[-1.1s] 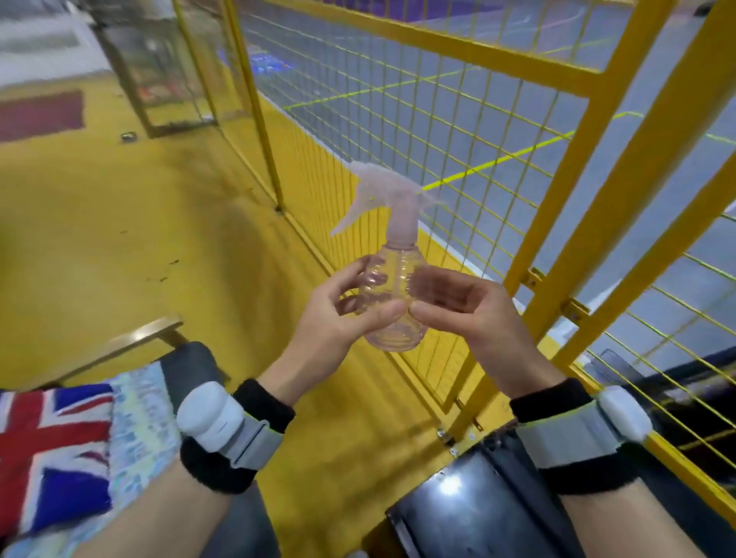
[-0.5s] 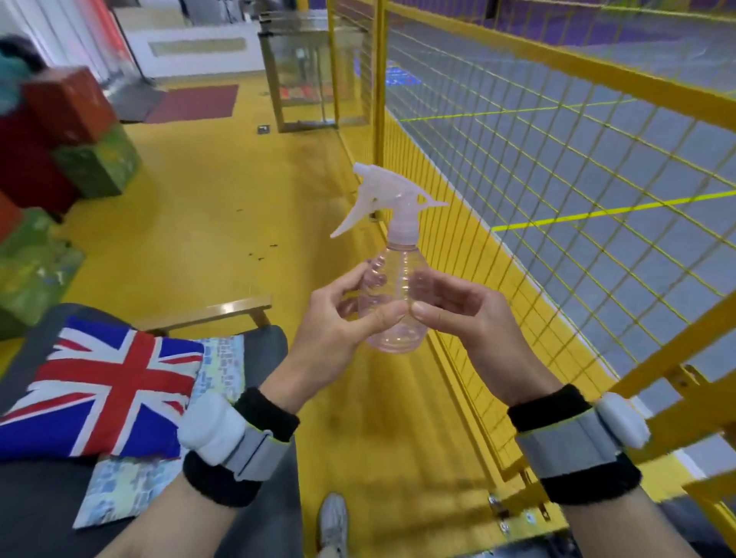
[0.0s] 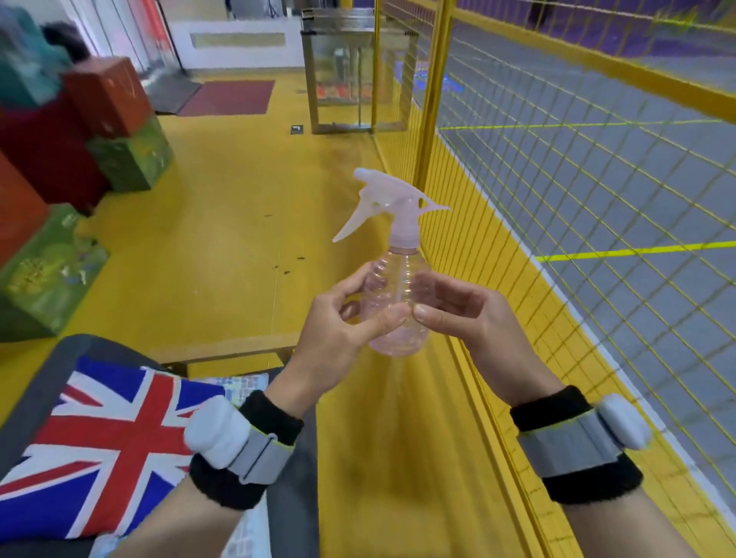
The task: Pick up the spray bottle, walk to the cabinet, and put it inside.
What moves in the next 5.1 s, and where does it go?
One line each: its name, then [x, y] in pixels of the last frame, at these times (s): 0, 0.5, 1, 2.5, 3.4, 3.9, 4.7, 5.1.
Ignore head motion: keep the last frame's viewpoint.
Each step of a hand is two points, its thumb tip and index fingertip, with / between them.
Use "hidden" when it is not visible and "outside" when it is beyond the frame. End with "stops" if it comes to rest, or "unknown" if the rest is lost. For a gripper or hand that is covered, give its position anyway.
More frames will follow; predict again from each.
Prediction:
pink translucent spray bottle: [400, 272] [353, 183] [358, 126] [113, 95] outside outside outside hidden
left hand: [408, 305]/[404, 258] [362, 205]/[357, 172] [366, 144]/[350, 127] [130, 102]/[105, 93] outside outside outside unknown
right hand: [418, 315]/[412, 277] [367, 216]/[362, 189] [376, 146]/[365, 132] [137, 106]/[116, 104] outside outside outside unknown

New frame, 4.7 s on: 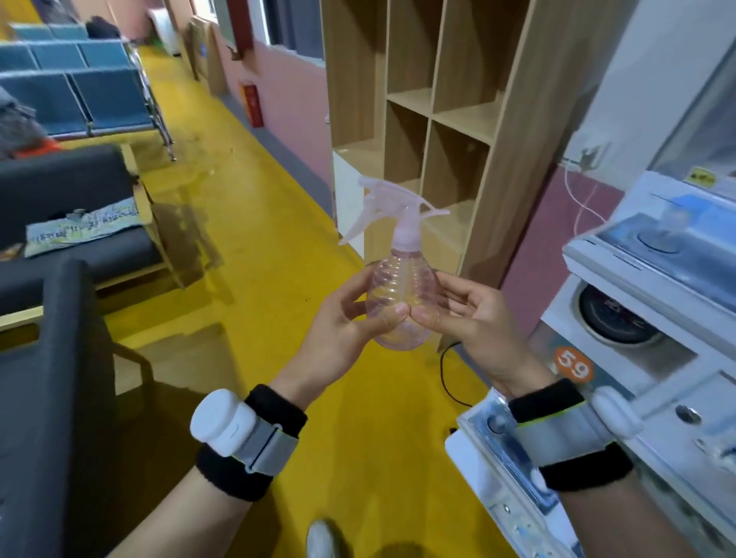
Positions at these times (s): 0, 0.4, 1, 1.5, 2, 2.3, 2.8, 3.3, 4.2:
pink translucent spray bottle: [405, 272] [341, 168] [336, 114] [366, 83] [383, 74] [391, 64] [410, 65] [418, 77] [434, 75]
left hand: [404, 306]/[406, 264] [338, 186]/[340, 164] [334, 127]/[336, 113] [364, 93]/[365, 80] [377, 83]/[381, 72] [382, 76]/[389, 64] [399, 73]/[408, 65] [408, 85]/[418, 78] [424, 87]/[434, 77]
right hand: [416, 313]/[416, 274] [347, 192]/[350, 177] [340, 133]/[344, 124] [367, 97]/[371, 88] [379, 90]/[387, 81] [386, 78]/[395, 73] [403, 81]/[412, 74] [410, 90]/[422, 81] [426, 91]/[436, 77]

